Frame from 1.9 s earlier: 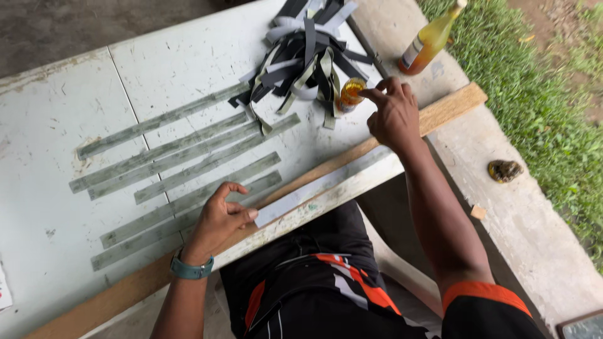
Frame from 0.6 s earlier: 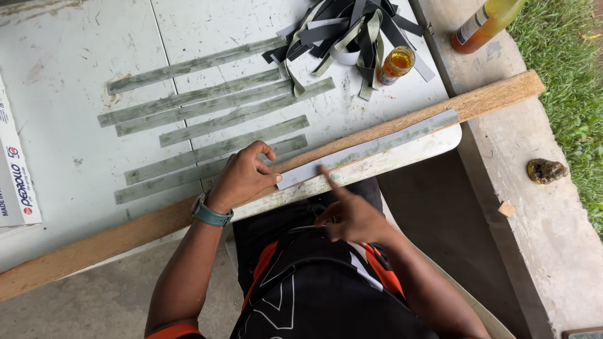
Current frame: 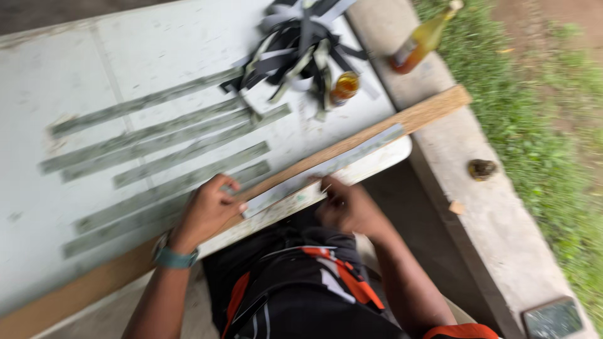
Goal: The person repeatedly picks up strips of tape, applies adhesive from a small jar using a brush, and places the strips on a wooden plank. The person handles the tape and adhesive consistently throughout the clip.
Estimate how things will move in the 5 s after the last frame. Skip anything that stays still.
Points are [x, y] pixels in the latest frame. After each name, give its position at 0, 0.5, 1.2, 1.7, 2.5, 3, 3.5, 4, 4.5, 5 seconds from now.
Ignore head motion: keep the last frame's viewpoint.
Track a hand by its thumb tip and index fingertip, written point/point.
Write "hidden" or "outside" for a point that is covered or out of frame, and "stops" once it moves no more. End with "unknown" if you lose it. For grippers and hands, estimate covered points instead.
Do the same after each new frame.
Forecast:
left hand: [246, 204]/[236, 189] [246, 206]/[235, 193] [240, 208]/[236, 197] [238, 209]/[236, 198] [247, 215]/[241, 203] [238, 214]/[230, 201] [236, 210]/[227, 197] [240, 205]/[233, 192] [238, 208]/[227, 195] [239, 210]/[226, 192]
right hand: [327, 211]/[321, 192] [416, 145]/[400, 129] [395, 168]/[400, 124] [380, 99]/[360, 82] [387, 99]/[359, 89] [419, 161]/[424, 107] [381, 194]/[379, 144] [346, 158]/[339, 138] [356, 101]/[350, 90] [358, 207]/[355, 152]

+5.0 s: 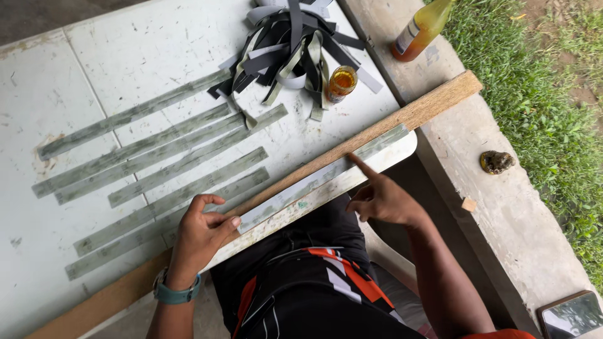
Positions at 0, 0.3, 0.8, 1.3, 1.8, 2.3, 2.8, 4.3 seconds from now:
left hand: [238, 219]/[223, 202] [242, 219]/[223, 200] [243, 217]/[227, 198] [247, 224]/[239, 212] [240, 231]/[230, 214] [239, 230]/[226, 212] [232, 222]/[215, 202] [239, 218]/[225, 203]
right hand: [359, 211]/[354, 153] [308, 242]/[299, 180] [285, 247]/[270, 187] [335, 163]/[335, 143] [347, 98]/[342, 82] [387, 183]/[390, 136] [299, 236]/[275, 185] [327, 212]/[311, 155]

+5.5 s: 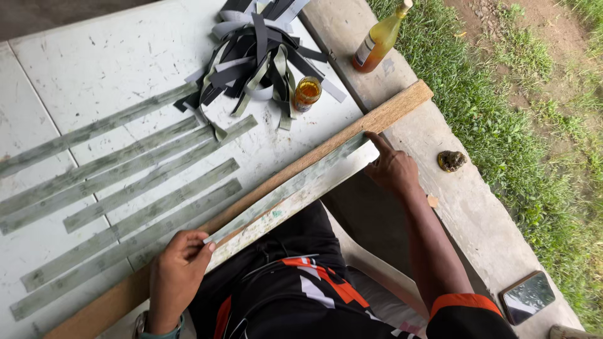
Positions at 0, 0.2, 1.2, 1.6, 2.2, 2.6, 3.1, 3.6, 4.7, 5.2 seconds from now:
grey-green tape strip: [290, 186] [288, 190] [280, 189] [284, 186] [278, 187] [282, 182] [281, 182] [284, 189] [264, 185] [262, 204]
left hand: [211, 245]/[203, 236] [207, 245]/[202, 235] [193, 239]/[187, 229] [196, 237]/[187, 226] [199, 237]/[186, 223] [196, 235]/[185, 222] [191, 240]/[178, 227] [196, 239]/[181, 226] [170, 251]/[153, 240] [161, 274]/[149, 259]
right hand: [368, 167]/[364, 131] [363, 175]/[356, 142] [351, 162]/[349, 127] [321, 224]/[316, 174] [333, 134]/[321, 114] [325, 91]/[309, 85] [354, 146]/[346, 111] [313, 218]/[294, 185] [354, 176]/[346, 145] [319, 114]/[313, 93]

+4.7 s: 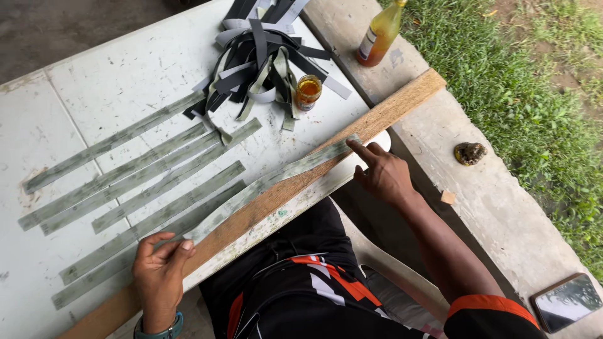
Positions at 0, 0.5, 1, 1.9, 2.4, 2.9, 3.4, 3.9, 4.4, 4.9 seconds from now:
grey-green tape strip: [269, 181] [268, 199] [263, 203] [139, 132] [109, 112] [112, 104] stops
pile of black and grey strips: [254, 61] [254, 61] [254, 61] [254, 61] [254, 61] [236, 46] [246, 47] [266, 9] [282, 26] [313, 20]
left hand: [187, 243]/[172, 233] [180, 263]/[170, 250] [183, 262]/[171, 251] [36, 162]/[17, 155] [18, 158]/[22, 154] [12, 157]/outside [122, 120]/[110, 108] [214, 73]/[210, 67] [256, 55]/[244, 64] [279, 19]/[292, 29]
right hand: [361, 170]/[351, 139] [323, 111]/[317, 90] [328, 185]/[319, 134] [240, 113]/[206, 78] [230, 47]/[202, 19] [274, 34]/outside [272, 44]/outside outside [326, 47]/outside [298, 69]/[293, 44]

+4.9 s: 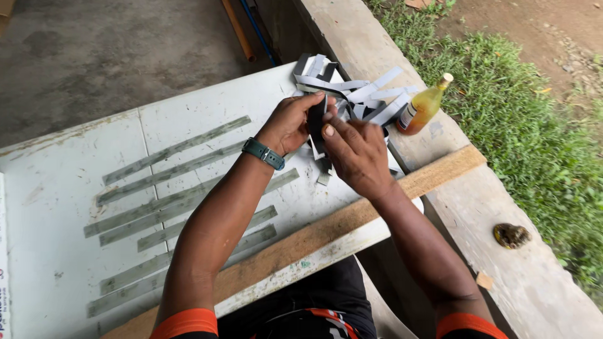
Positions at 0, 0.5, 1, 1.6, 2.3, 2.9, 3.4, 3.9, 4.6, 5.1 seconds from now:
grey tape strip with black back: [318, 121] [376, 153] [392, 187] [371, 167] [352, 218] [334, 226] [350, 224] [342, 230] [344, 229] [349, 225]
left hand: [318, 93]/[330, 102] [327, 143]/[323, 139] [346, 234]/[355, 196] [306, 214]/[299, 208] [278, 272]/[276, 263] [267, 271]/[260, 254] [269, 266]/[269, 260] [270, 267]/[269, 259] [270, 267]/[266, 261] [274, 264]/[271, 258]
right hand: [329, 141]/[326, 124] [379, 158]/[405, 113] [442, 172]/[455, 130] [436, 143]/[457, 122] [424, 185]/[435, 151] [415, 185]/[434, 155] [358, 157]/[342, 148] [383, 173]/[363, 162] [425, 236]/[425, 185] [368, 278]/[355, 226]

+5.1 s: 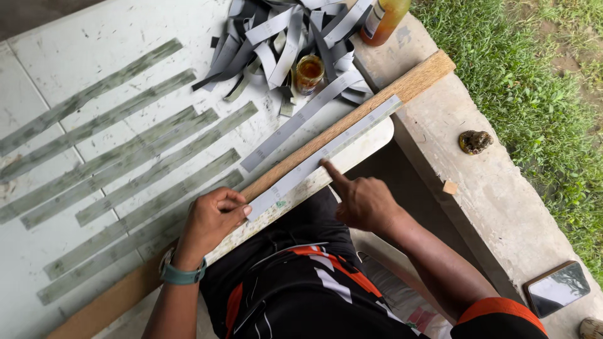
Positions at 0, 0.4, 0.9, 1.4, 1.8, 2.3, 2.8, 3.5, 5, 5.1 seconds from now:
grey tape strip with black back: [322, 156] [317, 160] [317, 153] [320, 154] [321, 153] [326, 138] [319, 164] [319, 163] [311, 157] [313, 160]
left hand: [249, 208]/[244, 203] [250, 207]/[245, 203] [251, 205]/[243, 194] [250, 205]/[240, 193] [250, 206]/[238, 194] [252, 193]/[242, 177] [246, 215]/[237, 199] [246, 213]/[238, 198] [239, 207]/[233, 194] [240, 208]/[233, 195]
right hand: [347, 205]/[330, 156] [324, 171]/[325, 141] [326, 76]/[305, 70] [360, 178]/[341, 108] [325, 224]/[314, 165] [297, 227]/[275, 182] [383, 151]/[393, 103] [385, 157]/[382, 110] [370, 124]/[353, 83] [389, 140]/[376, 84]

